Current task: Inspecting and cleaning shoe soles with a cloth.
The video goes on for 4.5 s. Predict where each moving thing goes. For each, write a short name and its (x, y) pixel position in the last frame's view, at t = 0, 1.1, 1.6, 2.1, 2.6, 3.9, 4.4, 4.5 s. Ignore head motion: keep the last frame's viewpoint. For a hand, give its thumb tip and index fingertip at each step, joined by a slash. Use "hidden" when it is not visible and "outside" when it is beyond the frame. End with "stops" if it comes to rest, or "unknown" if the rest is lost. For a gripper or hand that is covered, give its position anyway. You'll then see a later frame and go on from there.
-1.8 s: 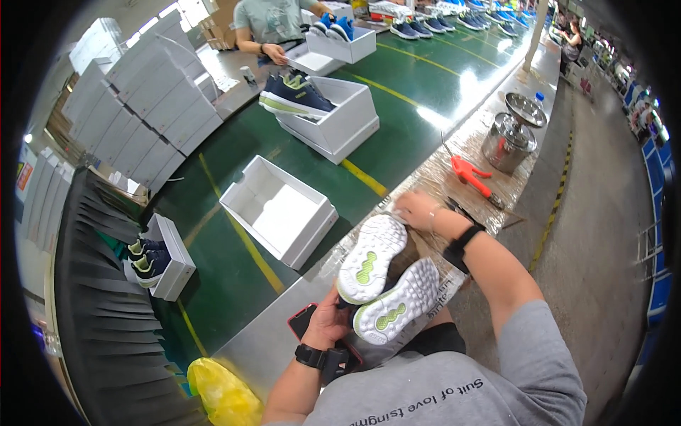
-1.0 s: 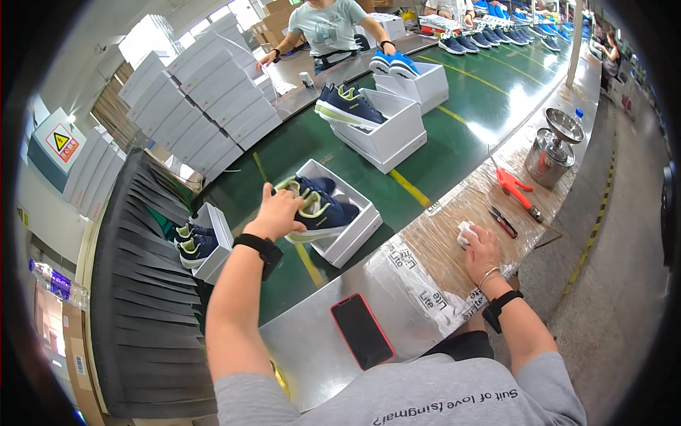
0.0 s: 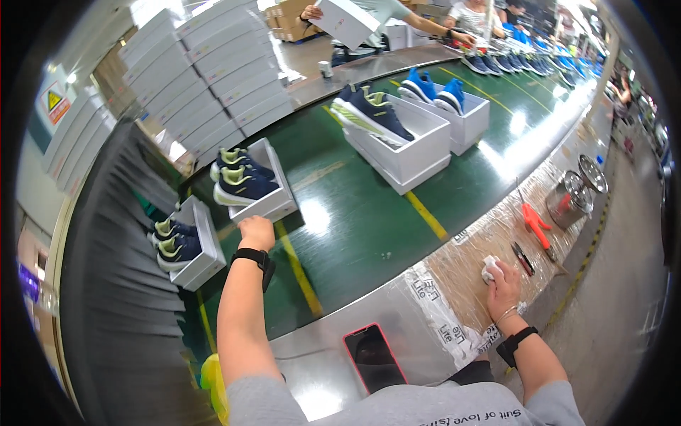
white cleaning cloth: (490, 268) (490, 268) (483, 271) (475, 265) (529, 308) (514, 299) (505, 288) (503, 288)
pair of navy and lime sneakers: (243, 179) (234, 241) stops
white shoebox: (264, 190) (267, 255) stops
pair of navy and lime sneakers: (369, 114) (369, 114) (326, 189) (296, 158) (424, 276) (422, 296) (425, 300) (423, 301)
white shoebox: (404, 146) (389, 200) (324, 234) stops
left hand: (267, 243)/(264, 222) (368, 246)/(370, 224) (309, 202)/(300, 176) (317, 181)/(276, 149) (412, 282)/(437, 295) (395, 301)/(419, 306) (392, 302)/(413, 306) (388, 304)/(410, 309)
right hand: (494, 284)/(491, 271) (492, 285)/(490, 271) (486, 287)/(486, 274) (476, 285)/(474, 268) (528, 318)/(533, 306) (508, 321)/(505, 311) (498, 297)/(494, 288) (498, 300)/(493, 291)

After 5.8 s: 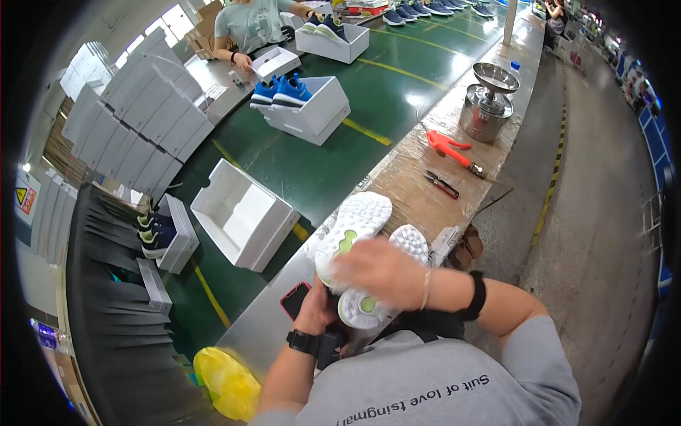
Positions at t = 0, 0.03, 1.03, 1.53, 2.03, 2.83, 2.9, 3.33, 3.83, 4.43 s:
white cleaning cloth: (331, 275) (320, 284) (410, 195) (414, 196) (417, 196) (420, 198) stops
pair of navy and lime sneakers: (370, 256) (369, 256) (358, 243) (183, 220) (169, 194) stops
white shoebox: (245, 215) (245, 215) (245, 215) (245, 215) (245, 215) (188, 193) stops
pair of bright blue sneakers: (281, 92) (281, 92) (281, 92) (281, 92) (281, 92) (281, 92) (281, 92) (259, 112) (252, 115) (261, 116)
white shoebox: (313, 112) (313, 112) (313, 112) (313, 112) (313, 112) (313, 112) (313, 112) (292, 127) (284, 128) (291, 126)
left hand: (322, 265)/(346, 263) (322, 267)/(345, 265) (314, 230)/(335, 238) (197, 244)/(178, 227) (241, 255)/(228, 229) (237, 201)/(232, 187) (263, 181)/(258, 159) (286, 145)/(280, 128) (267, 138)/(267, 135) (281, 160)/(276, 146)
right hand: (364, 281)/(342, 279) (361, 276)/(340, 274) (421, 204)/(412, 196) (423, 207)/(416, 199) (426, 208)/(418, 198) (430, 214)/(420, 202) stops

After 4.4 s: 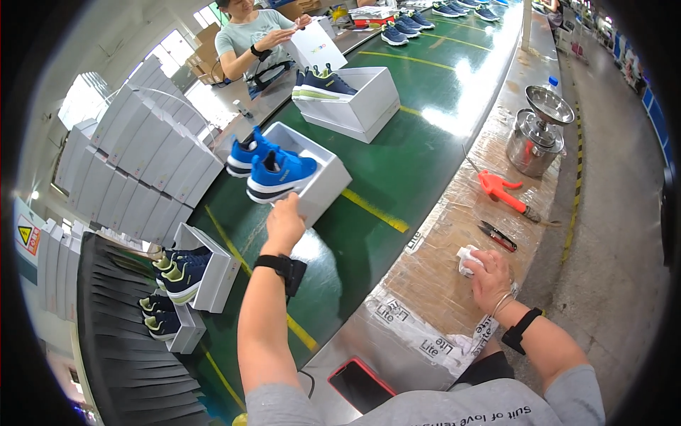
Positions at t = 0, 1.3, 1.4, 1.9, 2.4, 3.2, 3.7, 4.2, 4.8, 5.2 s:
white cleaning cloth: (467, 260) (465, 261) (465, 261) (467, 257) (463, 257) (505, 264) (459, 279) (464, 306) (381, 374) (355, 376)
pair of bright blue sneakers: (270, 166) (281, 173) (280, 183) (280, 207) (289, 214) (410, 317) (412, 329) (406, 326) (413, 339) (421, 337)
white shoebox: (309, 176) (316, 182) (318, 190) (317, 247) stops
left hand: (300, 216)/(293, 200) (314, 219)/(305, 213) (322, 228)/(313, 222) (306, 233)/(294, 201) (287, 250)/(269, 221) (349, 319)/(389, 311) (360, 342)/(395, 328) (357, 340)/(392, 327) (363, 361)/(394, 350) (373, 357)/(400, 348)
right hand: (476, 278)/(467, 266) (475, 280)/(466, 268) (474, 279)/(465, 267) (476, 273)/(469, 262) (470, 275)/(462, 264) (502, 277)/(499, 266) (463, 290)/(456, 281) (472, 331)/(460, 324) (419, 368)/(397, 374) (386, 360)/(364, 365)

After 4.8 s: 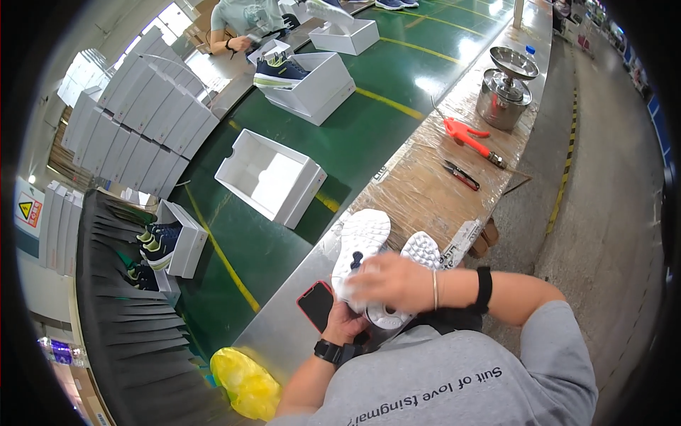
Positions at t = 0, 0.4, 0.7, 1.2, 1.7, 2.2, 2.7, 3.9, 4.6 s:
white cleaning cloth: (346, 288) (323, 291) (387, 195) (417, 203) (418, 201) (422, 204) (422, 210) (419, 209) (415, 208)
pair of bright blue sneakers: (381, 263) (390, 265) (385, 268) (221, 184) (247, 186) (202, 174) (194, 186) stops
white shoebox: (270, 178) (270, 178) (270, 178) (270, 178) (270, 178) (218, 169) (203, 149) stops
pair of navy and lime sneakers: (280, 71) (280, 71) (280, 71) (280, 71) (280, 71) (280, 71) (260, 86) (259, 105) (288, 137)
white shoebox: (312, 88) (312, 88) (312, 88) (312, 88) (312, 88) (312, 88) (299, 99) (290, 117) (312, 162)
left hand: (334, 282)/(364, 275) (344, 280)/(371, 277) (333, 265)/(361, 261) (244, 216)/(225, 202) (301, 230)/(298, 198) (249, 193)/(243, 186) (294, 117)/(286, 107) (290, 149)/(284, 143) (273, 167)/(269, 147)
right hand: (383, 287)/(361, 288) (353, 277)/(332, 279) (396, 204)/(391, 200) (428, 219)/(416, 206) (430, 219)/(418, 206) (432, 223)/(420, 209) (433, 227)/(419, 213) (430, 228)/(416, 213) (426, 225)/(415, 212)

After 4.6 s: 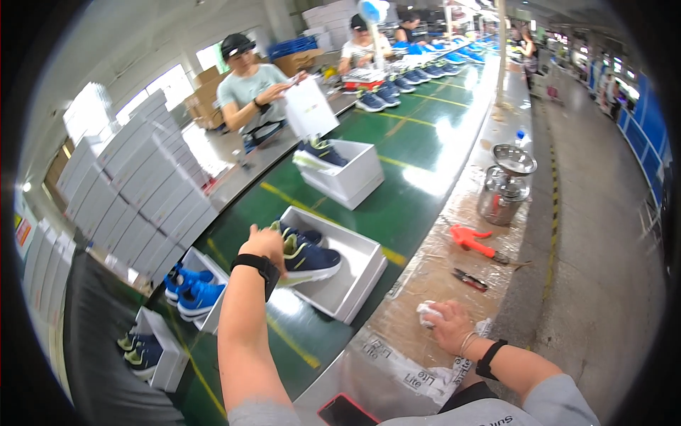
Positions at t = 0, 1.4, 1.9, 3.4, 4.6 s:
white cleaning cloth: (427, 313) (427, 330) (465, 329) (413, 296) (438, 297)
pair of navy and lime sneakers: (303, 253) (367, 354) (370, 342) (414, 357) (202, 269)
white shoebox: (335, 266) (335, 266) (335, 266) (335, 266) (301, 295)
left hand: (283, 278)/(276, 254) (352, 375)/(385, 371) (352, 368)/(392, 360) (372, 376)/(395, 371) (328, 345)/(331, 313)
right hand: (438, 328)/(427, 317) (437, 349)/(429, 342) (467, 350)/(459, 342) (414, 304)/(410, 300) (446, 309)/(438, 300)

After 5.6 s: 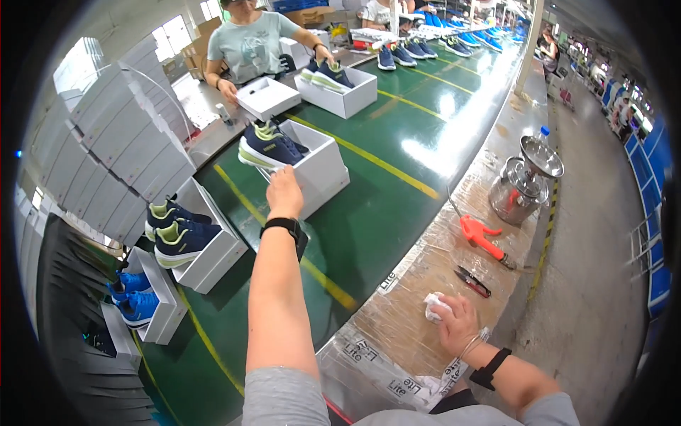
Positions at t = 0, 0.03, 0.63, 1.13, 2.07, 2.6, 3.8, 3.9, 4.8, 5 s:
white cleaning cloth: (435, 307) (435, 305) (435, 304) (436, 305) (438, 300) (434, 303) (337, 343) (399, 292) (453, 338) (452, 328)
pair of navy and lime sneakers: (270, 147) (269, 145) (272, 146) (269, 175) (319, 237) (313, 222) (373, 368) (381, 357) (378, 338) (382, 340)
white shoebox: (311, 168) (310, 167) (313, 172) (304, 182) (294, 285) stops
left hand: (304, 187)/(294, 171) (301, 184)/(292, 170) (298, 188)/(290, 176) (303, 227)/(297, 215) (313, 274)/(293, 243) (304, 322)/(275, 295) (348, 383)/(374, 377) (347, 380)/(373, 375) (348, 363)/(377, 357) (353, 364)/(373, 354)
right hand: (443, 322)/(435, 309) (443, 322)/(435, 309) (442, 322)/(435, 308) (443, 324)/(434, 311) (444, 315)/(437, 303) (443, 314)/(438, 304) (367, 353)/(349, 348) (402, 311)/(389, 302) (458, 355)/(450, 347) (460, 337)/(453, 328)

